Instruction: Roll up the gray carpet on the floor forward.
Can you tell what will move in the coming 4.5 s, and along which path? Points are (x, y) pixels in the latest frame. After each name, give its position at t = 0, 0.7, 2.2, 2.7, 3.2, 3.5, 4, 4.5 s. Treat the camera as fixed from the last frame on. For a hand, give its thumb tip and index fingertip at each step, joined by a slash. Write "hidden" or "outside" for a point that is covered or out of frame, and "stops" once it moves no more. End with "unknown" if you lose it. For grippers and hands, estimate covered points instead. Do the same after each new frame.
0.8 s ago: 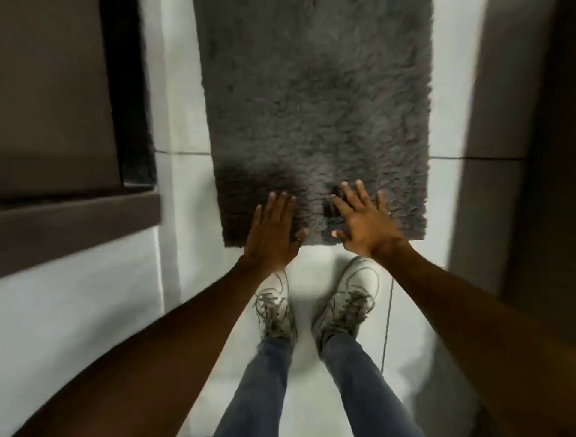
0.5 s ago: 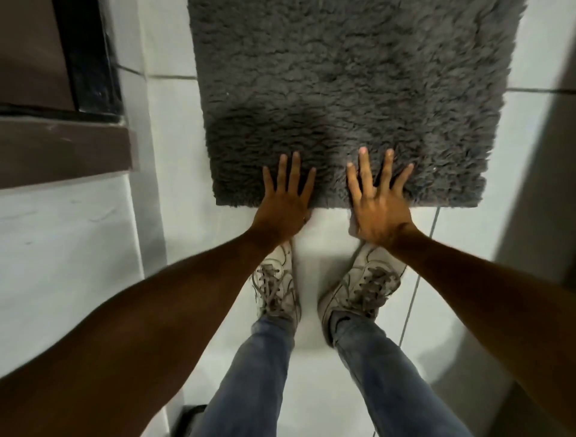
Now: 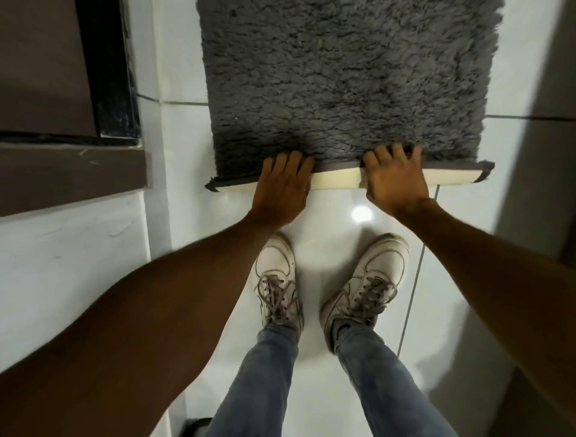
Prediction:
gray shaggy carpet: (349, 95) (344, 111) (360, 94) (363, 72) (367, 97) (367, 110) (375, 78) (382, 143)
left hand: (304, 178)/(304, 164) (310, 186)/(307, 164) (325, 191)/(321, 166) (336, 178)/(323, 134) (332, 231)/(326, 191) (339, 219)/(323, 182) (330, 175)/(326, 131) (336, 236)/(330, 198)
right hand: (372, 178)/(376, 162) (367, 182)/(367, 163) (360, 215)/(364, 182) (359, 182)/(362, 133) (376, 230)/(366, 191) (376, 213)/(385, 175) (381, 177)/(387, 123) (373, 226)/(381, 183)

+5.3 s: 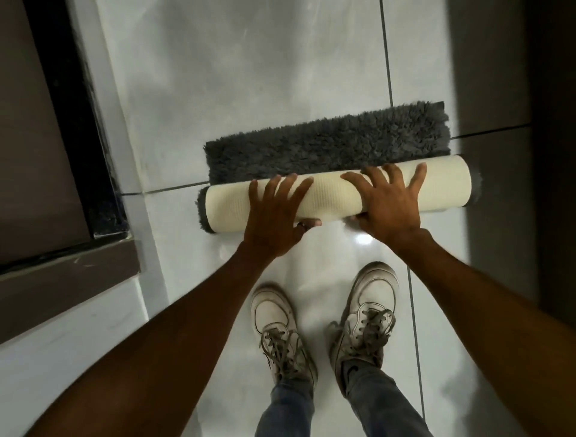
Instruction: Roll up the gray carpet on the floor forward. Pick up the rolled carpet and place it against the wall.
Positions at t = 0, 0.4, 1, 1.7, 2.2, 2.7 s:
gray shaggy carpet: (335, 176) (343, 224) (347, 212) hidden hidden hidden
left hand: (315, 223)/(302, 184) (319, 244)/(314, 212) (314, 230)/(304, 213) unknown
right hand: (349, 219)/(350, 175) (363, 247)/(356, 202) (351, 213)/(349, 216) unknown

